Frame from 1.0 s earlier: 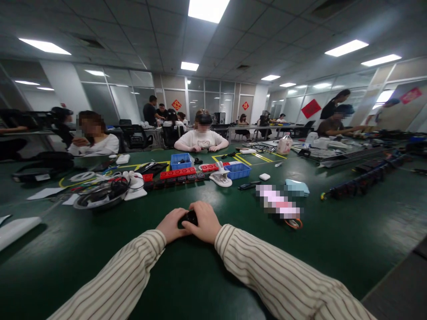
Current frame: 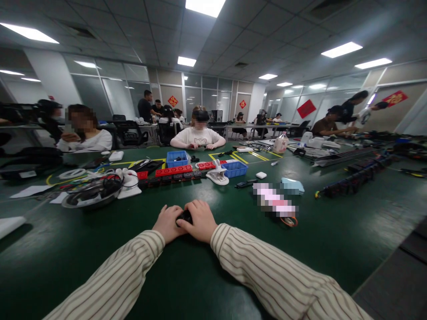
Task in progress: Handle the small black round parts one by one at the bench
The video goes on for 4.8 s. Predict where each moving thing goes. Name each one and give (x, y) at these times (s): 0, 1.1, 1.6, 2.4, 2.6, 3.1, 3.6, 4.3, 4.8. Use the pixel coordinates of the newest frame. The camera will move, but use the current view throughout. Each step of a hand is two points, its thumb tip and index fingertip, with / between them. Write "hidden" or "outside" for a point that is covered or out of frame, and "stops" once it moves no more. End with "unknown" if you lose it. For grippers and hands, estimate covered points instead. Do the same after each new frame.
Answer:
right hand: (179, 221)/(186, 212) (179, 223)/(184, 214) (182, 224)/(179, 218) (186, 223)/(179, 220) (184, 222)/(179, 214) (179, 220)/(185, 213) (184, 223)/(179, 216) (186, 224)/(182, 221) (181, 217)/(187, 208)

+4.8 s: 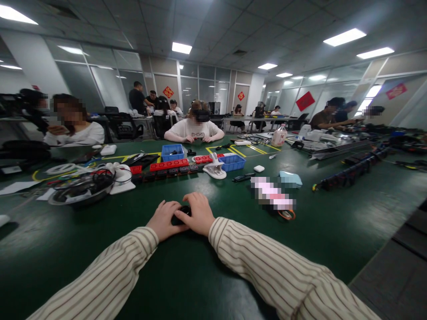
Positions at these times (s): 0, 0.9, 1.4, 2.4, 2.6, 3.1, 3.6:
right hand: (176, 213)/(183, 203) (175, 215)/(179, 203) (181, 216)/(179, 213) (180, 217)/(176, 213) (177, 218)/(175, 206) (179, 215)/(179, 211) (175, 216)/(179, 204)

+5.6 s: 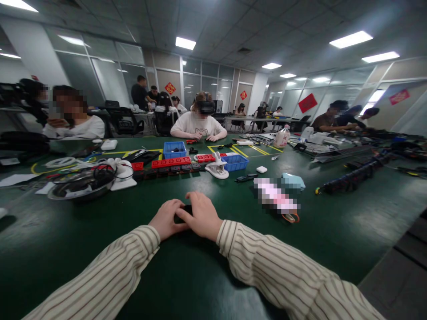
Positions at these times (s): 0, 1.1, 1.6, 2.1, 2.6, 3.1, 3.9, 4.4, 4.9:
black round ring housing: hidden (180, 218) (181, 219) (179, 218) (179, 218) (182, 211) (176, 210) (295, 252) (307, 231)
black round insert cap: (187, 210) (188, 212) (188, 212) (187, 213) (186, 211) (204, 193) (209, 194) stops
right hand: (176, 208)/(184, 200) (182, 214)/(185, 208) (177, 219)/(184, 205) (179, 220)/(181, 209) (178, 221)/(182, 208) (196, 197)/(200, 189) (174, 218)/(171, 204) (286, 253)/(282, 238) (294, 229)/(303, 215)

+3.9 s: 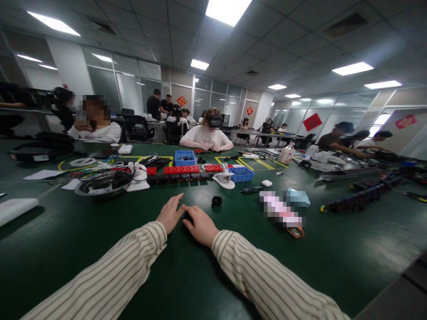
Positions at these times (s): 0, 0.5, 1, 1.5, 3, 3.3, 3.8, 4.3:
black round ring housing: (187, 215) (300, 266) (312, 246) hidden (298, 245) (298, 245) (319, 255) (307, 212)
black round insert cap: (217, 202) (217, 202) (217, 202) (217, 202) (322, 234) (303, 237) (321, 249) (308, 208)
left hand: (183, 203)/(183, 195) (187, 206)/(187, 198) (188, 208)/(187, 199) (188, 208)/(187, 199) (189, 219)/(187, 207) unknown
right hand: (185, 222)/(183, 209) (291, 266)/(288, 251) (299, 243)/(308, 231) (261, 217)/(260, 217) (314, 233)/(325, 228) (303, 240)/(309, 238) (316, 249)/(319, 241) (300, 210)/(306, 207)

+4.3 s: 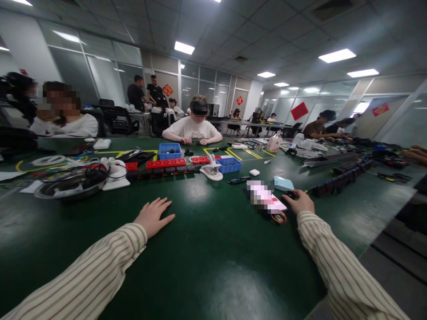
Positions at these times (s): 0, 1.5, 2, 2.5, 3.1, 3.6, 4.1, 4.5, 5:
black round capped part: hidden hidden outside hidden hidden (175, 221) (178, 213) (175, 213) (170, 223)
right hand: (284, 196)/(290, 193) (159, 269)/(153, 257) (159, 269)/(154, 263) (159, 266)/(155, 263) (159, 267)/(156, 264) (184, 223)/(183, 211) (170, 218)/(174, 207) (170, 216)/(172, 206) (176, 227)/(165, 226)

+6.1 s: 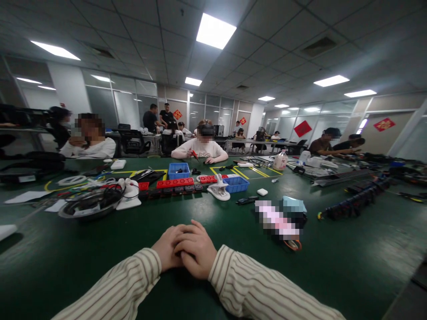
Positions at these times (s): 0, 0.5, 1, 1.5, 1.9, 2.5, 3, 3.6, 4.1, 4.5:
black round capped part: (179, 252) (187, 241) (175, 247) (186, 244) (176, 249) (185, 249) (175, 250) (184, 246) (181, 250) (182, 250)
left hand: (186, 259)/(192, 236) (192, 258)/(186, 240) (184, 257)/(191, 243) (191, 263)/(186, 240) (181, 262)/(190, 244) (188, 269)/(183, 243) (179, 261)/(190, 245) (185, 260)/(185, 245) (183, 265)/(189, 237) (187, 262)/(187, 241)
right hand: (184, 255)/(176, 255) (181, 237)/(190, 232) (185, 256)/(178, 257) (179, 244)/(188, 232) (181, 253)/(173, 248) (180, 244)/(190, 236) (181, 255)/(174, 250) (178, 251)/(184, 238) (178, 256)/(175, 236) (207, 268)/(201, 241)

